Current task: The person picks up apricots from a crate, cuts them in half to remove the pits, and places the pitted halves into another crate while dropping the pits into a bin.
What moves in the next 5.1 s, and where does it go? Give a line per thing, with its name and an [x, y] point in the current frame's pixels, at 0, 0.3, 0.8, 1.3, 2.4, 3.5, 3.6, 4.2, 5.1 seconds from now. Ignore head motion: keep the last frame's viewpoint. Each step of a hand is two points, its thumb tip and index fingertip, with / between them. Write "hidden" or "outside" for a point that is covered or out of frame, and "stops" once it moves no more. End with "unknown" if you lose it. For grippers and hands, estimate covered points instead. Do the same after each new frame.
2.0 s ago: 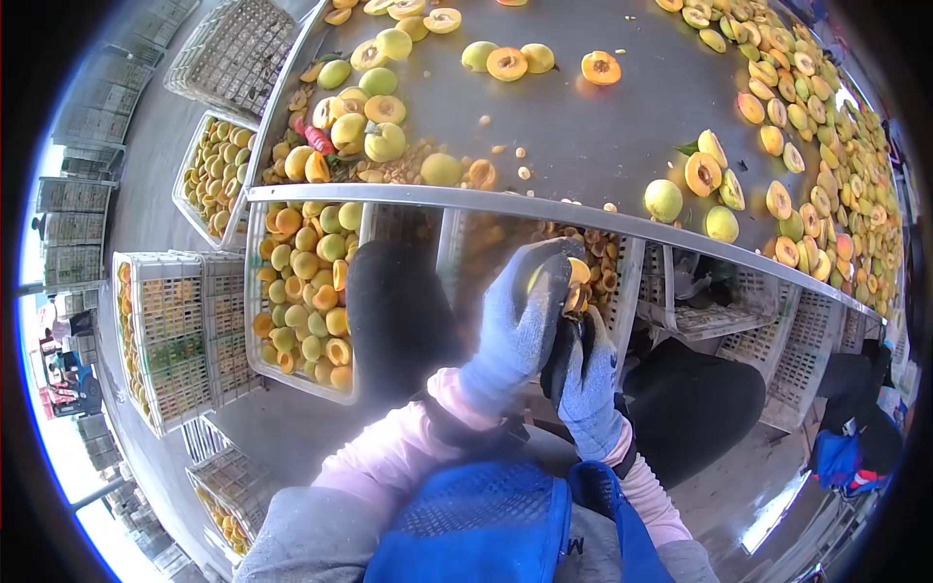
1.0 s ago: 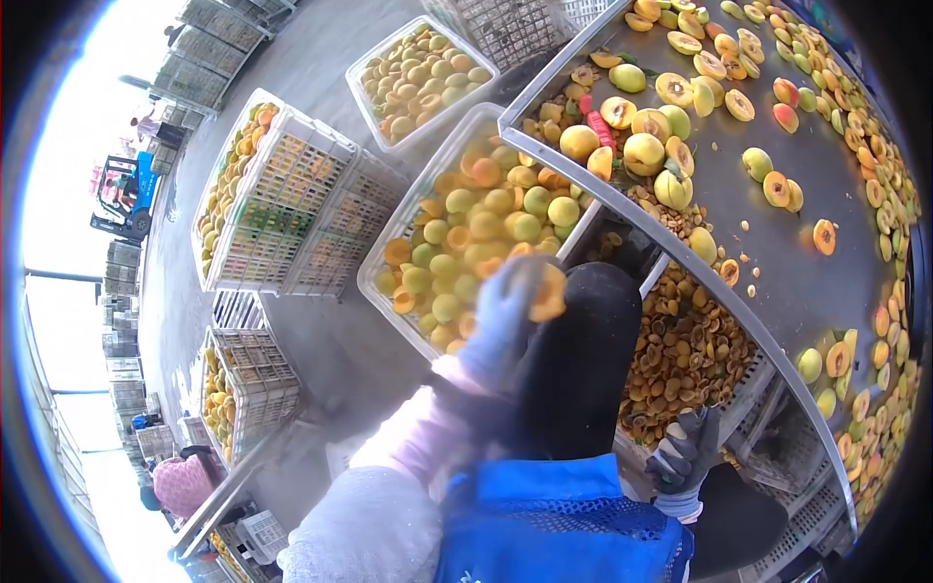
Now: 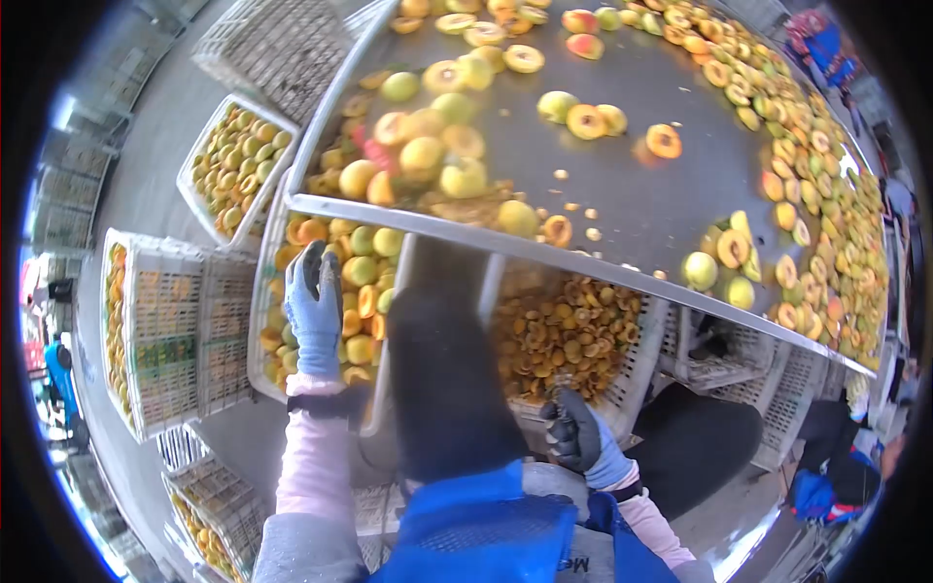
metal pitting tool: [561, 396] [612, 374] [720, 362] [631, 381] [621, 415] [511, 381] [512, 378] [552, 371] [525, 373]
yellow-green apricot half: [700, 270] [701, 270] [670, 317] [611, 342] [611, 374] hidden hidden hidden hidden
left hand: [334, 261]/[318, 245] [719, 274]/[702, 248] [701, 301]/[693, 300] [660, 349]/[663, 329] [639, 355]/[640, 379] [320, 339]/[304, 329] [320, 299]/[301, 286] [377, 229]/[372, 213] [387, 240]/[363, 214]
right hand: [570, 391]/[550, 418] [620, 374]/[595, 393] [715, 371]/[688, 367] [618, 408]/[640, 372] [640, 397]/[625, 438] [513, 376]/[515, 403] [516, 375]/[515, 403] [540, 408]/[541, 391] [531, 378]/[516, 397]

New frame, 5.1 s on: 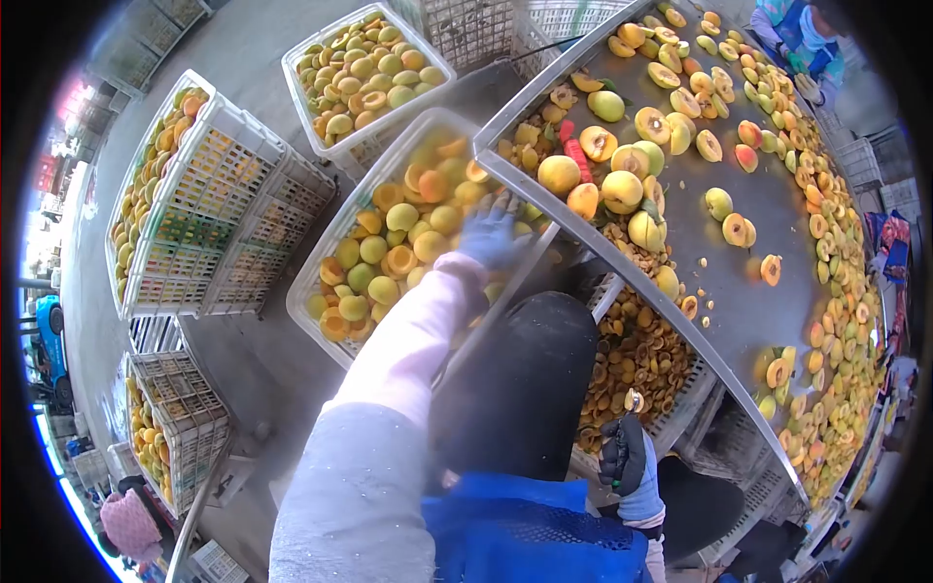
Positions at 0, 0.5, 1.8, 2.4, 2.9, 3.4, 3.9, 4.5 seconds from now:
metal pitting tool: [631, 417] [651, 439] [696, 427] [670, 431] [662, 437] [670, 454] [660, 431] [624, 420]
yellow-orange apricot half: [735, 229] [735, 229] [712, 411] [686, 416] [692, 418] [669, 432] [433, 333] hidden
left hand: [528, 237]/[512, 199] [658, 246]/[652, 229] [728, 405]/[728, 395] [700, 405]/[698, 402] [705, 412]/[702, 410] [688, 423]/[684, 428] [442, 317]/[458, 326] [504, 267]/[509, 242]
right hand: [637, 423]/[612, 435] [652, 442]/[626, 453] [676, 448]/[700, 425] [649, 452]/[673, 433] [645, 455]/[661, 432] [676, 452]/[652, 478] [669, 427]/[658, 440] [628, 416]/[609, 437]

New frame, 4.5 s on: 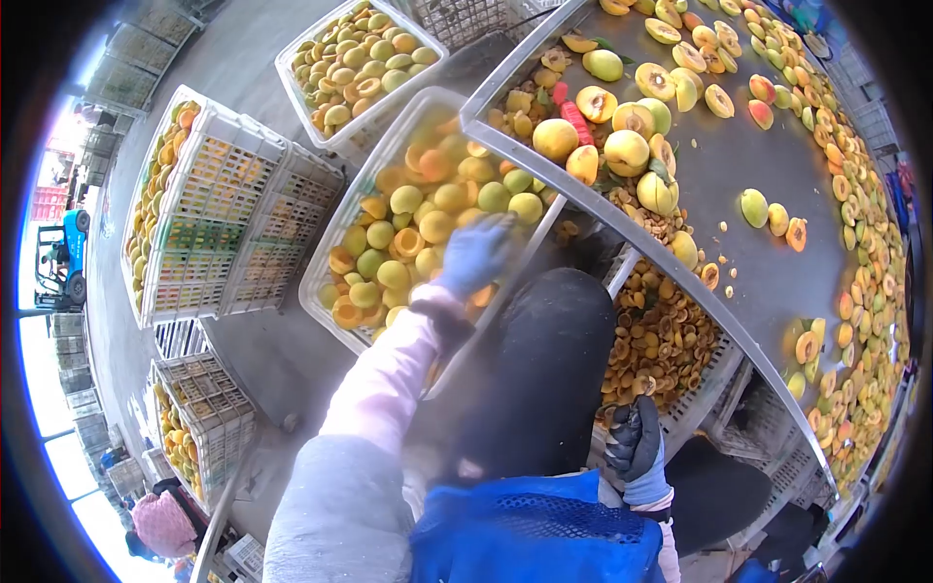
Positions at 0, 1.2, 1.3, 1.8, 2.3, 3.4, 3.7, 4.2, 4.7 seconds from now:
metal pitting tool: [643, 401] [706, 402] [713, 401] [752, 419] [701, 430] [704, 467] [730, 451] [666, 418] [658, 408]
small yellow apricot half: [777, 219] [784, 228] [780, 223] [765, 399] [742, 423] [721, 436] [680, 412] [452, 283] hidden
left hand: [510, 242]/[514, 216] [785, 247]/[793, 216] [783, 240]/[789, 210] [780, 387]/[776, 377] [755, 408]/[752, 407] [735, 427]/[730, 428] [696, 406]/[698, 373] [460, 323]/[454, 296] [447, 340]/[435, 335]
right hand: [647, 397]/[626, 420] [715, 406]/[684, 415] [718, 404]/[692, 414] [739, 440]/[754, 424] [678, 452]/[695, 427] [712, 463]/[688, 486] [739, 448]/[724, 476] [672, 417]/[654, 432] [665, 405]/[642, 420]

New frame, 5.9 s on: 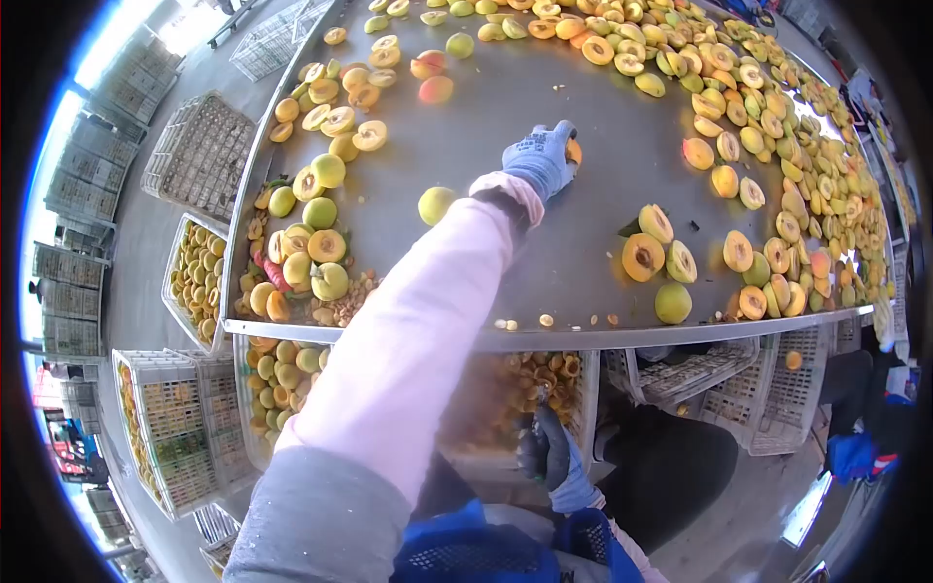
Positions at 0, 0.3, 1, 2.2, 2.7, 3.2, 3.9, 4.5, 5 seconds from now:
metal pitting tool: [542, 404] [557, 413] [467, 464] [429, 458] [426, 450] [443, 441] [506, 407] [439, 443] [438, 454]
orange-red apricot half: [570, 152] [540, 353] [457, 445] [287, 486] hidden hidden hidden hidden hidden
green apricot half: [437, 206] [437, 206] [437, 206] [437, 206] [437, 206] [437, 206] [421, 213] [417, 423] [418, 435]
left hand: [577, 164]/[564, 139] [549, 361]/[540, 312] [426, 441]/[447, 424] [284, 483]/[278, 478] [259, 445]/[238, 440] [260, 420]/[241, 413] [428, 222]/[404, 194] [382, 425]/[407, 396] [389, 431]/[408, 417]
right hand: [548, 404]/[521, 423] [554, 431]/[532, 432] [460, 485]/[464, 458] [432, 447]/[429, 471] [430, 444]/[426, 467] [446, 442]/[437, 462] [511, 409]/[493, 432] [435, 470]/[448, 435] [431, 483]/[441, 450]

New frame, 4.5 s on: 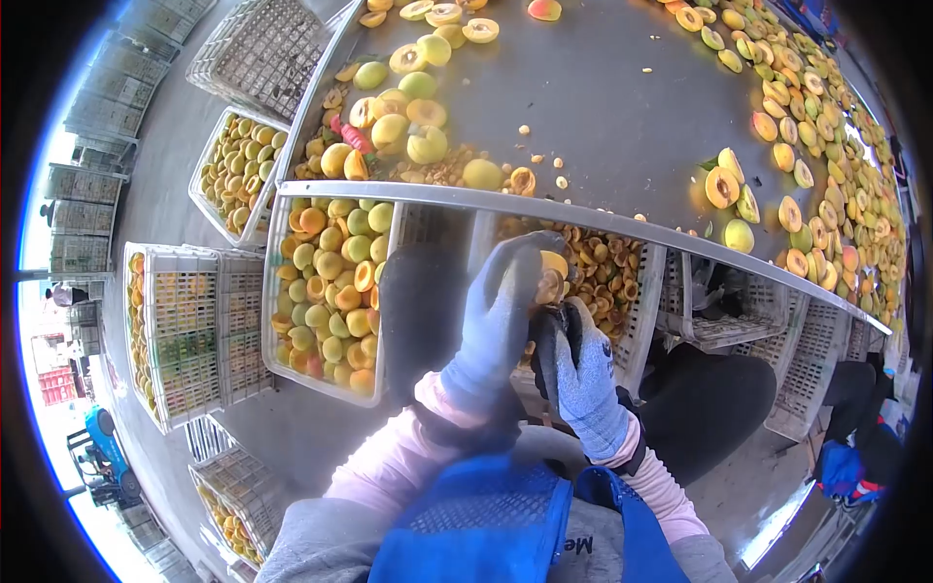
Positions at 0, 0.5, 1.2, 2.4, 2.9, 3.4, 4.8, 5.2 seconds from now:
metal pitting tool: [558, 306] [541, 329] [543, 340] [503, 344] [486, 344] [484, 333] [613, 369] [770, 404]
green apricot half: [547, 275] [531, 299] [543, 307] [339, 380] hidden hidden hidden hidden
left hand: [528, 259]/[547, 240] [517, 280]/[531, 272] [537, 292]/[548, 289] [340, 381]/[328, 367] [309, 325]/[283, 313] [319, 317]/[293, 302] [356, 270]/[342, 249] [744, 199]/[730, 161]
right hand: [551, 337]/[568, 299] [527, 363]/[543, 326] [538, 361]/[528, 350] [509, 335]/[493, 359] [490, 338]/[484, 361] [483, 329]/[479, 353] [620, 372]/[600, 394] [775, 411]/[756, 429]

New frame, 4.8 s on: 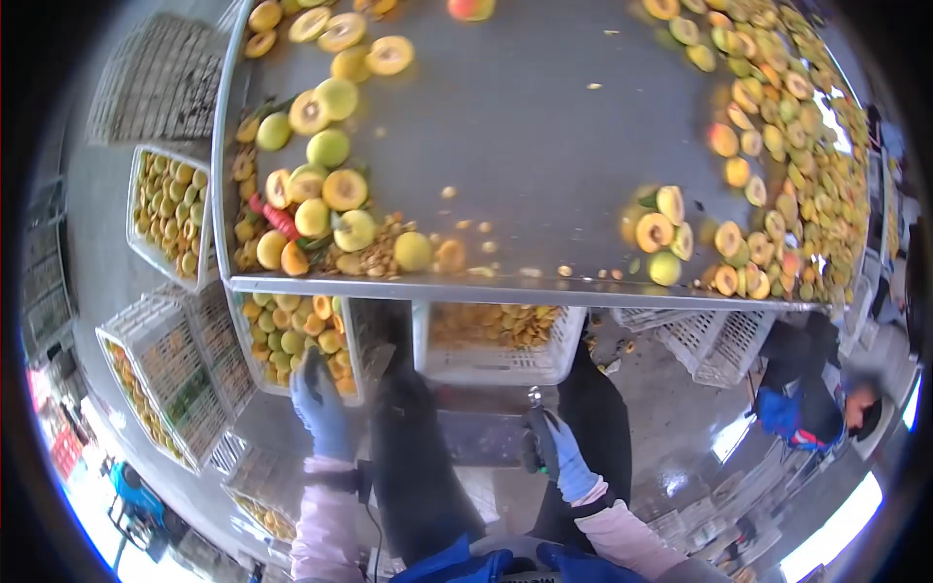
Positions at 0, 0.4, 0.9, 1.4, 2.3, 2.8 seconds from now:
metal pitting tool: [535, 408] [661, 428] [722, 402] [597, 441] [544, 504] [521, 439]
large yellow apricot half: [655, 232] [662, 229] [710, 379] [586, 425] [537, 461] [492, 461]
left hand: [331, 368]/[312, 349] [674, 254]/[670, 212] [740, 375]/[729, 353] [578, 439]/[577, 412] [518, 453]/[543, 455] [470, 463]/[490, 446]
right hand: [539, 414]/[526, 424] [663, 435]/[647, 445] [722, 423]/[727, 398] [598, 466]/[598, 436] [552, 481]/[547, 523] [510, 462]/[511, 440]

